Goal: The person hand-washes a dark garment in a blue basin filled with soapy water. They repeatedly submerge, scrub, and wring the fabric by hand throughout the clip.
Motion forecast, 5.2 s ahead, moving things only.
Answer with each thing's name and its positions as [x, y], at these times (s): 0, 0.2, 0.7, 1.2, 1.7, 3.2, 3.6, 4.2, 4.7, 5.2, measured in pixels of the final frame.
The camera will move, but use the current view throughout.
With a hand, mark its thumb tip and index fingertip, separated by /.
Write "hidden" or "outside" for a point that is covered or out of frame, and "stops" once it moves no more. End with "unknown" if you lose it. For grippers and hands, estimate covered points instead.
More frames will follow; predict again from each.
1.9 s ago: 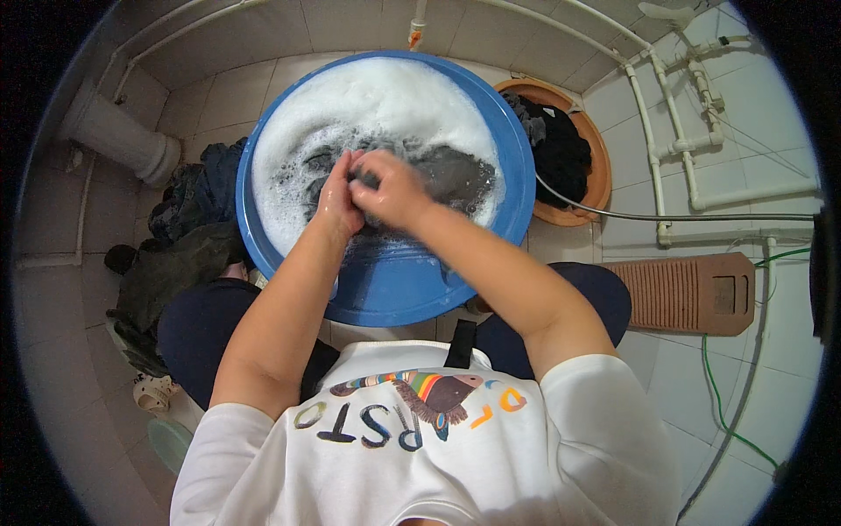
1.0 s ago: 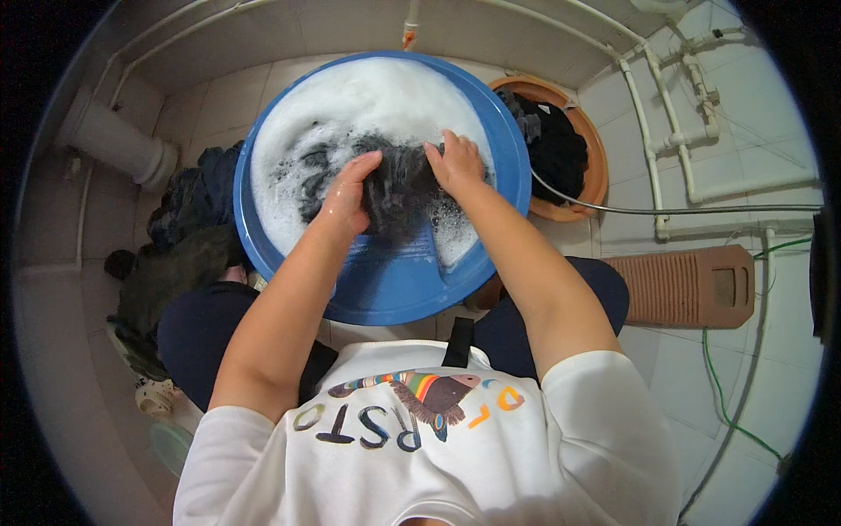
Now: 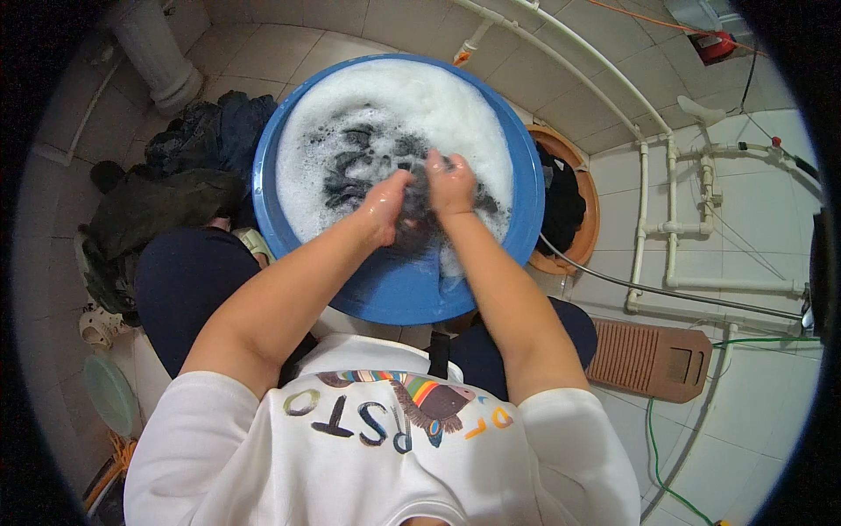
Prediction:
dark gray garment: [413, 197] [420, 196] [411, 188] [419, 214] [429, 175] [410, 200] [409, 194] [399, 187] [403, 191] [391, 183]
left hand: [421, 174]/[432, 185] [416, 163]/[410, 162] [393, 153]/[405, 151] [412, 179]/[425, 189] [429, 161]/[427, 155] [389, 175]/[404, 172] [388, 176]/[400, 188] [372, 148]/[388, 148] [363, 176]/[385, 174] [388, 169]/[407, 179]
right hand: [429, 165]/[441, 169] [460, 168]/[473, 159] [425, 184]/[428, 162] [415, 180]/[421, 181] [473, 159]/[478, 165] [369, 233]/[366, 217] [380, 197]/[385, 204] [441, 208]/[456, 195] [355, 218]/[366, 200] [392, 185]/[396, 192]

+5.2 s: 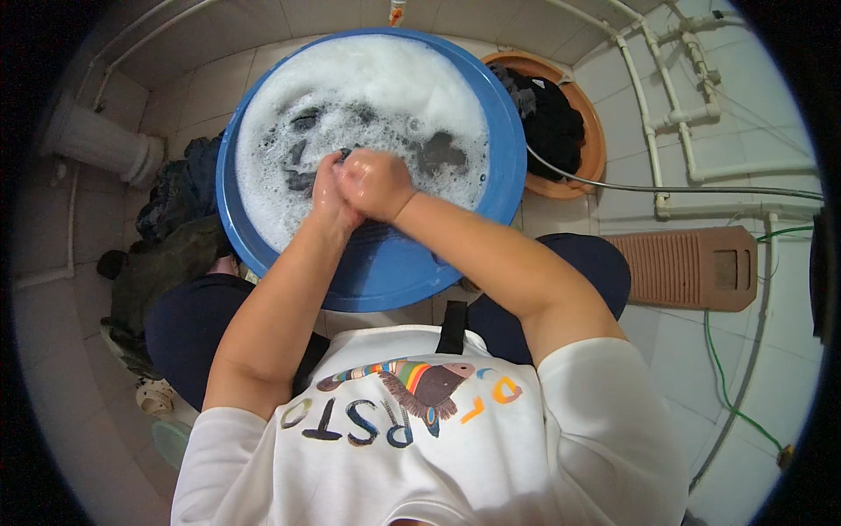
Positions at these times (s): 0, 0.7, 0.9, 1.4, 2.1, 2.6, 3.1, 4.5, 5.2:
dark gray garment: [347, 160] [360, 173] [351, 162] [353, 179] [353, 162] [362, 189] [368, 162] [354, 181] [391, 109]
left hand: [340, 148]/[363, 149] [311, 134]/[355, 133] [308, 164]/[339, 156] [328, 155]/[363, 152] [309, 133]/[352, 133] [353, 155]/[373, 157] [328, 140]/[347, 132] [338, 152]/[366, 152] [371, 180]/[367, 157]
right hand: [345, 162]/[354, 167] [350, 147]/[363, 139] [308, 215]/[316, 202] [337, 175]/[346, 176] [366, 153]/[372, 133] [353, 152]/[361, 158] [403, 153]/[422, 139] [339, 178]/[346, 176] [441, 51]/[424, 40]

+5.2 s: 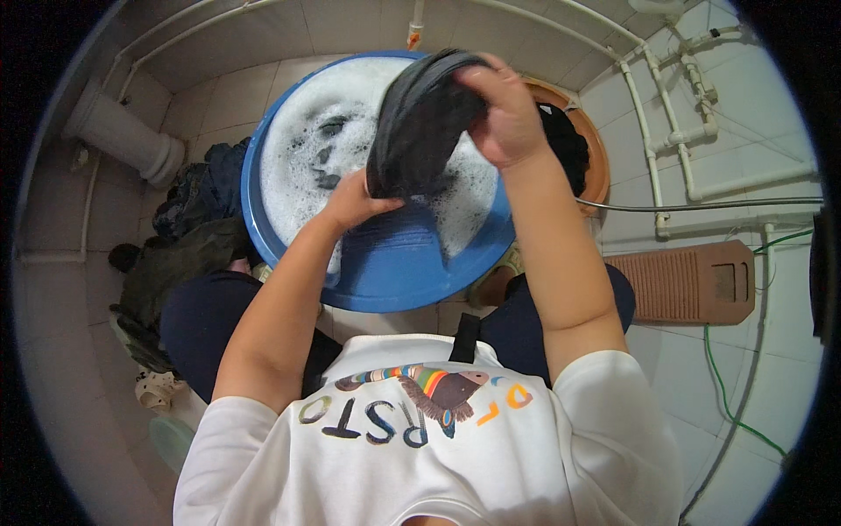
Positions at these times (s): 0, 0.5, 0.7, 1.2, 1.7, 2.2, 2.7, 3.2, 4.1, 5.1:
dark gray garment: [415, 125] [376, 170] [395, 179] [388, 186] [401, 177] [394, 176] [389, 175] [377, 176] [397, 167] [396, 170]
left hand: [392, 190]/[389, 170] [327, 131]/[362, 136] [355, 149]/[382, 158] [345, 151]/[379, 150] [357, 165]/[377, 169] [364, 159]/[377, 161] [361, 147]/[380, 150] [365, 157]/[386, 163] [378, 149]/[380, 125] [352, 140]/[372, 143]
right hand: [461, 75]/[448, 66] [426, 178]/[432, 170] [446, 167]/[459, 165] [326, 235]/[329, 221] [349, 186]/[363, 184] [437, 173]/[456, 165] [340, 208]/[343, 194] [366, 165]/[375, 169] [408, 156]/[404, 142] [438, 171]/[453, 168]

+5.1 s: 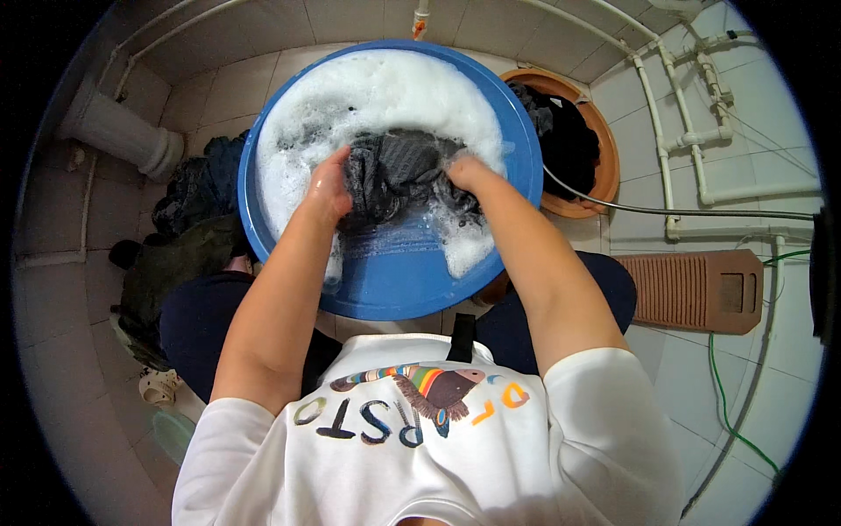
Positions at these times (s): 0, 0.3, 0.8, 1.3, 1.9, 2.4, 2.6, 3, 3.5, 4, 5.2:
dark gray garment: [394, 174] [353, 171] [373, 177] [403, 181] [382, 183] [395, 202] [403, 195] [367, 166] [397, 169] [396, 169] [365, 167]
left hand: [347, 145]/[368, 147] [341, 137]/[375, 144] [358, 163]/[377, 163] [374, 153]/[373, 146] [361, 155]/[378, 149] [384, 148]/[400, 155] [406, 165]/[397, 165] [314, 122]/[336, 118] [350, 126]/[375, 141] [350, 155]/[369, 163] [303, 129]/[330, 120]
right hand: [439, 173]/[455, 168] [335, 204]/[353, 188] [332, 205]/[339, 197] [438, 169]/[453, 169] [357, 181]/[366, 171] [390, 139]/[400, 143] [397, 119]/[405, 128] [425, 180]/[443, 168] [336, 223]/[337, 197] [340, 194]/[351, 191] [447, 182]/[465, 166]

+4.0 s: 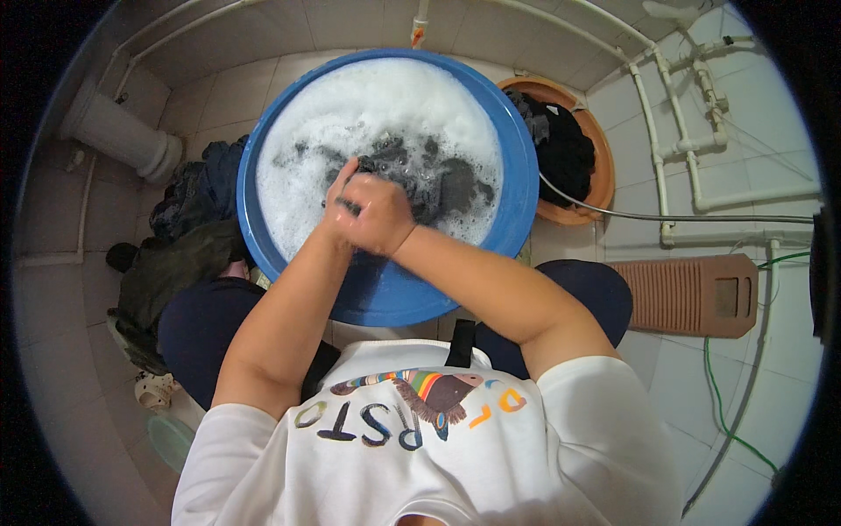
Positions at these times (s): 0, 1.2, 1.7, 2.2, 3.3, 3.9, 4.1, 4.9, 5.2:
dark gray garment: [394, 179] [363, 176] [353, 203] [401, 188] [396, 216] [401, 210] [382, 217] [401, 211] [400, 216]
left hand: [349, 164]/[368, 172] [303, 137]/[330, 128] [349, 143]/[380, 152] [385, 153]/[395, 161] [410, 201]/[395, 192] [396, 181]/[395, 181] [369, 163]/[383, 172] [382, 168]/[388, 171] [385, 182]/[381, 178]
right hand: [339, 203]/[349, 200] [444, 191]/[463, 175] [340, 228]/[345, 205] [435, 146]/[449, 150] [417, 168]/[433, 165] [423, 164]/[433, 175] [379, 171]/[390, 175] [423, 154]/[431, 169] [416, 166]/[430, 174]

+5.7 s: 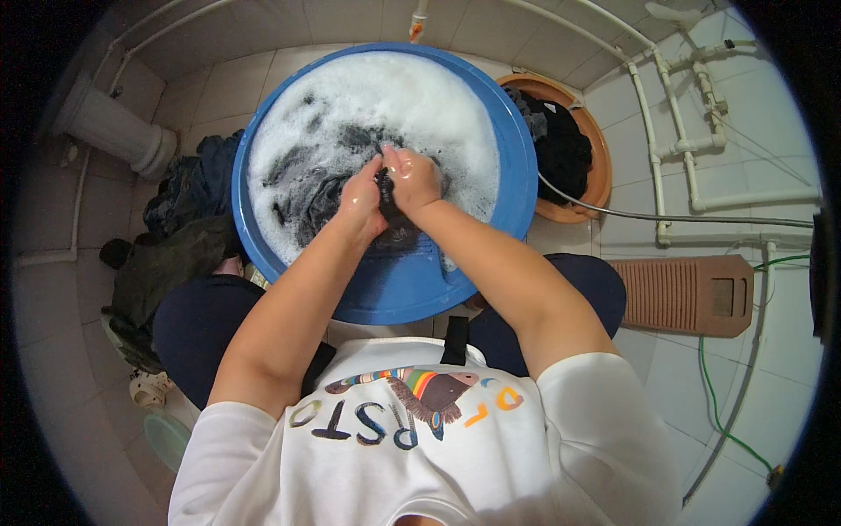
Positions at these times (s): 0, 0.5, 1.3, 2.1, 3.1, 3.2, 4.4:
dark gray garment: [388, 200] [397, 193] [382, 168] [399, 199] [359, 182] [353, 177] [388, 179]
left hand: [378, 156]/[394, 165] [389, 142]/[401, 144] [353, 152]/[373, 157] [392, 177]/[401, 184] [332, 141]/[372, 153] [337, 145]/[369, 142] [351, 163]/[363, 164]
right hand: [387, 152]/[391, 166] [414, 114]/[396, 137] [354, 188]/[354, 179] [410, 152]/[423, 160] [358, 187]/[360, 163] [332, 233]/[326, 198] [418, 171]/[418, 163]

